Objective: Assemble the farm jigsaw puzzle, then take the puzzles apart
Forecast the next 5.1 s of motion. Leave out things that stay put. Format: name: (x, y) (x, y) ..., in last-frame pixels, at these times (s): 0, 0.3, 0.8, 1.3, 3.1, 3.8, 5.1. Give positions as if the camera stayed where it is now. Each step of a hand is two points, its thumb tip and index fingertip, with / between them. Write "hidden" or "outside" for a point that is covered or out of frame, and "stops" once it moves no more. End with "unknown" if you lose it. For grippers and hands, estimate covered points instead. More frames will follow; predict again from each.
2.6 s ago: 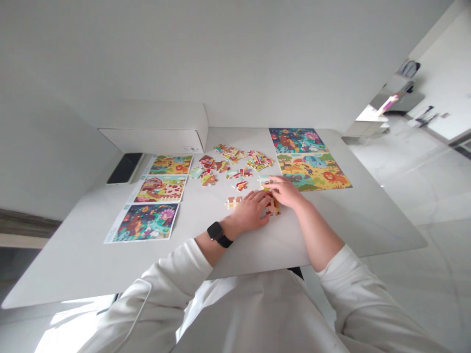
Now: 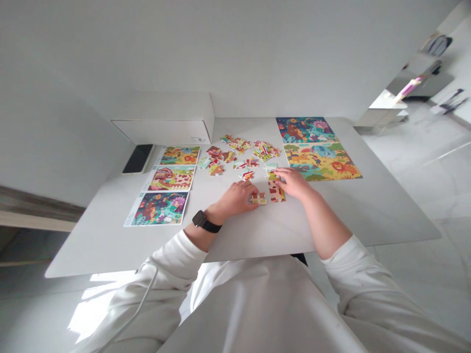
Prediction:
fence corner puzzle piece: hidden hidden hidden hidden (238, 140) (277, 168) (280, 205)
left hand: (257, 204)/(257, 195) (255, 204)/(257, 197) (255, 205)/(255, 199) (249, 191)/(250, 175) (245, 186)/(243, 170) (239, 179)/(240, 170) (274, 229)/(283, 214)
right hand: (276, 181)/(271, 173) (273, 185)/(270, 174) (273, 186)/(270, 174) (273, 186)/(270, 175) (230, 136)/(232, 132) (282, 166)/(284, 167) (284, 207)/(281, 203)

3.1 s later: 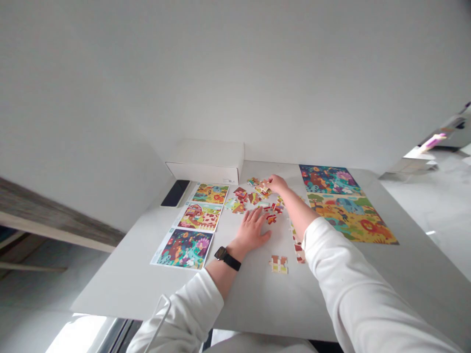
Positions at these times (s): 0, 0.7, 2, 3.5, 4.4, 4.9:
fence puzzle piece with two pickets: (279, 264) (279, 264) (279, 264) (274, 260) (291, 271) (296, 272)
fence corner puzzle piece: (265, 184) (308, 223) (311, 268) (309, 271) stops
left hand: (268, 232)/(268, 215) (265, 226)/(266, 216) (301, 294)/(310, 277) (268, 262)/(271, 249) (285, 274)/(288, 264) (292, 276)/(294, 269)
right hand: (258, 180)/(260, 176) (311, 222)/(312, 220) (311, 266)/(308, 260) (313, 267)/(306, 263) (305, 273)/(304, 263) (306, 273)/(304, 265)

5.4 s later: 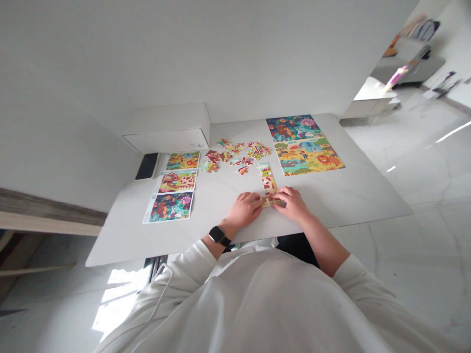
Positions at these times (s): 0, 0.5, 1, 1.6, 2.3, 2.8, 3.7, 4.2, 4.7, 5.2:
fence puzzle piece with green bush: hidden hidden hidden hidden hidden (246, 147) (263, 163) (265, 174) (257, 186) (254, 185)
left hand: (262, 207)/(265, 204) (261, 208)/(268, 206) (260, 208)/(268, 202) (251, 196)/(258, 193) (241, 182)/(244, 173) (237, 176)/(243, 175) (236, 177)/(241, 176) (251, 185)/(250, 177) (255, 186)/(250, 185) (255, 193)/(250, 179)
right hand: (274, 205)/(272, 199) (274, 204)/(271, 199) (273, 204)/(270, 199) (274, 201)/(271, 195) (272, 169)/(269, 166) (244, 149)/(243, 145) (262, 160)/(262, 154) (267, 175)/(267, 169) (259, 184)/(257, 178) (260, 187)/(256, 180)

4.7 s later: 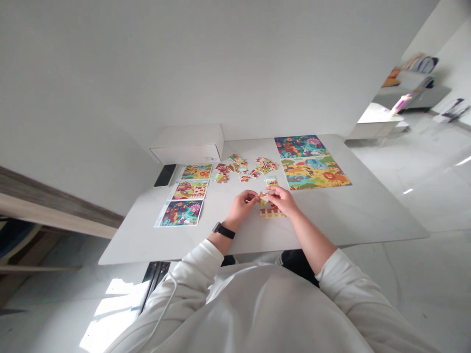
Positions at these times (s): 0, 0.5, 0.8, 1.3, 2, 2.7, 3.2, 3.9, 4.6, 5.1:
fence puzzle piece with green bush: (263, 198) (260, 197) (259, 199) (258, 199) (256, 216) stops
left hand: (261, 197)/(257, 196) (262, 205)/(257, 191) (259, 206)/(262, 193) (258, 204)/(262, 196) (257, 222)/(261, 215) (254, 219)/(260, 215) (254, 220)/(261, 219) (256, 216)/(262, 214) (231, 181)/(231, 190) (231, 183)/(234, 185)
right hand: (266, 196)/(264, 191) (266, 199)/(263, 193) (265, 201)/(264, 195) (274, 189)/(273, 189) (274, 190)/(273, 191) (273, 192)/(271, 193) (272, 192)/(271, 194) (272, 195)/(269, 195) (272, 192)/(271, 194) (276, 181)/(276, 185)

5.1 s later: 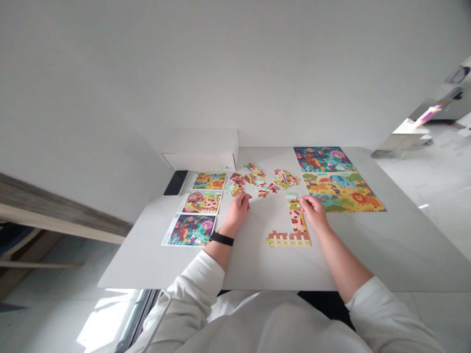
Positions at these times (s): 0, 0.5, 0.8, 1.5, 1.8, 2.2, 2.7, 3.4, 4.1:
left hand: (248, 198)/(251, 200) (263, 210)/(267, 200) (269, 208)/(270, 197) (273, 199)/(275, 186) (271, 203)/(271, 188) (252, 205)/(253, 197) (250, 206)/(249, 193) (235, 197)/(232, 188) (235, 200)/(239, 191)
right hand: (300, 200)/(298, 203) (288, 208)/(284, 201) (288, 209)/(284, 201) (291, 206)/(289, 195) (293, 205)/(291, 194) (310, 197)/(298, 213) (314, 197)/(297, 209) (309, 197)/(296, 207) (306, 197)/(296, 207)

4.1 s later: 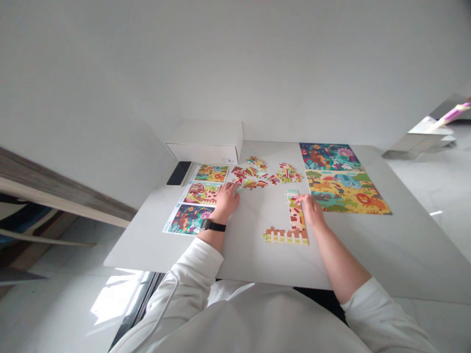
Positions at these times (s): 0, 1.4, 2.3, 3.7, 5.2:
left hand: (236, 194)/(240, 185) (234, 182)/(239, 169) (286, 181)/(289, 172) (271, 179)/(275, 171) (270, 189)/(270, 179)
right hand: (307, 195)/(296, 205) (301, 195)/(292, 206) (298, 195)/(290, 206) stops

